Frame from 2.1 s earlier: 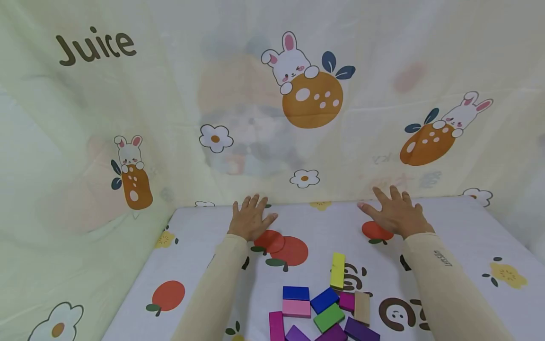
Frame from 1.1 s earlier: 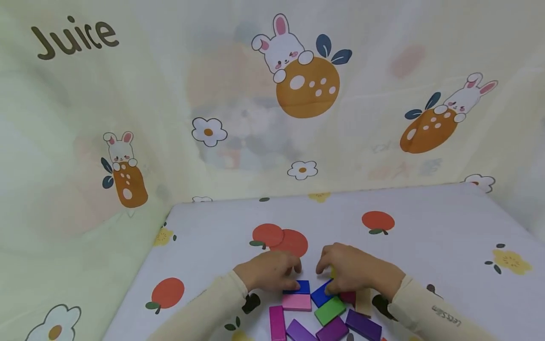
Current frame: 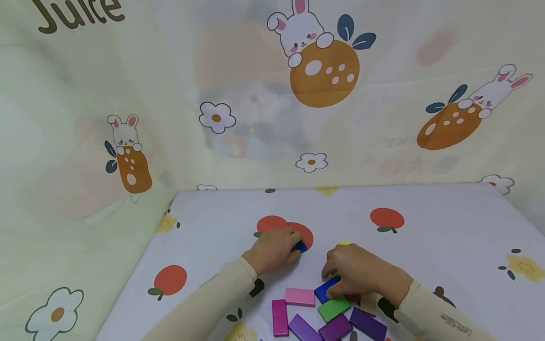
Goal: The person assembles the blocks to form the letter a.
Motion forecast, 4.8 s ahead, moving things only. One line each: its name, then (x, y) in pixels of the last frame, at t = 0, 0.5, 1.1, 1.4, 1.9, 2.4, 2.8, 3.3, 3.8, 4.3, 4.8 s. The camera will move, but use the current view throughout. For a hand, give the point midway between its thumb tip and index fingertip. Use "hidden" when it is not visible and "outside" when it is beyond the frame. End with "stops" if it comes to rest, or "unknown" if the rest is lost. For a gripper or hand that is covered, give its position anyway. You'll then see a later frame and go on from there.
blue rectangular block: (299, 246) (300, 244) (305, 232) (310, 222) (316, 215) (315, 215) (318, 213) stops
blue rectangular block: (328, 289) (327, 278) (328, 232) (331, 222) (333, 218) stops
left hand: (308, 245) (311, 242) (316, 230) (320, 220) (324, 215) (324, 213) (329, 213) stops
right hand: (332, 285) (336, 274) (339, 234) (342, 222) (346, 218) stops

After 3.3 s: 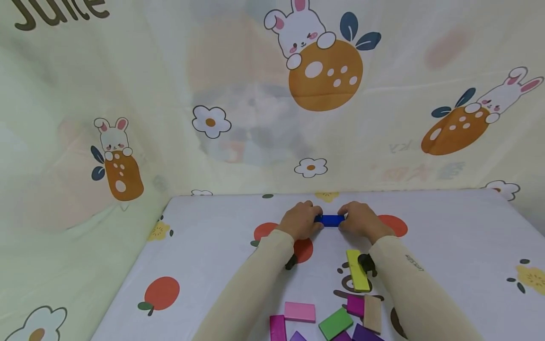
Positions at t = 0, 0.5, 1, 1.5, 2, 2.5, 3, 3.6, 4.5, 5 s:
long yellow block: (358, 270) (358, 270) (358, 270) (358, 270) (358, 270) (358, 270) (362, 275) (362, 250) (359, 235) (358, 234)
right hand: (346, 220) (346, 221) (346, 220) (346, 220) (347, 220) (353, 226) (358, 256) (361, 234) (359, 223) (358, 222)

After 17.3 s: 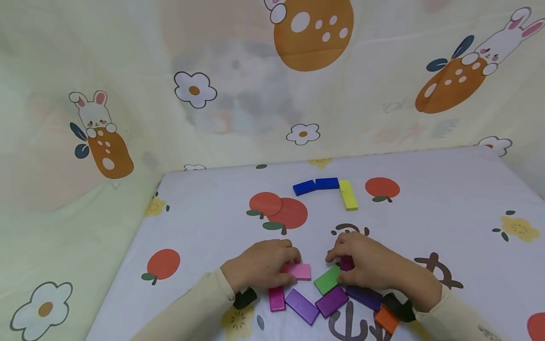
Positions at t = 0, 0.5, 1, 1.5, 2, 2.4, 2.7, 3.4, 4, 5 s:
light pink block: (297, 272) (296, 244) (299, 239) (311, 239) (301, 235) (307, 230) (312, 227) hidden hidden (318, 219)
green rectangular block: (329, 279) (329, 279) (329, 279) (322, 266) (326, 239) (329, 226) (328, 223) (332, 217) stops
left hand: (304, 267) (303, 243) (305, 237) (316, 236) (309, 234) (312, 229) (323, 227) (328, 216) (332, 216) (326, 217)
right hand: (336, 269) (333, 276) (332, 275) (331, 263) (336, 239) (340, 225) (341, 221) (360, 199) (359, 202) (359, 204)

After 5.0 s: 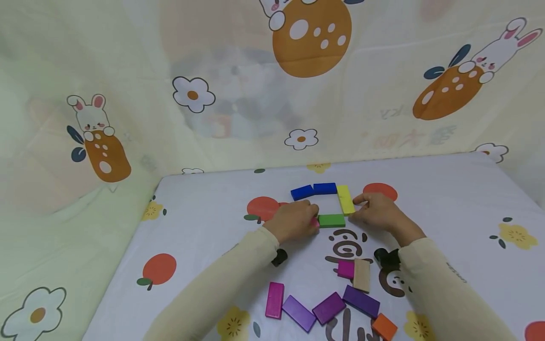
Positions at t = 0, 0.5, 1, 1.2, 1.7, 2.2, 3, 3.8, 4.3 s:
right hand: (357, 209) (356, 211) (356, 211) (355, 211) (355, 211) (356, 212) (357, 211) (357, 212) (345, 219)

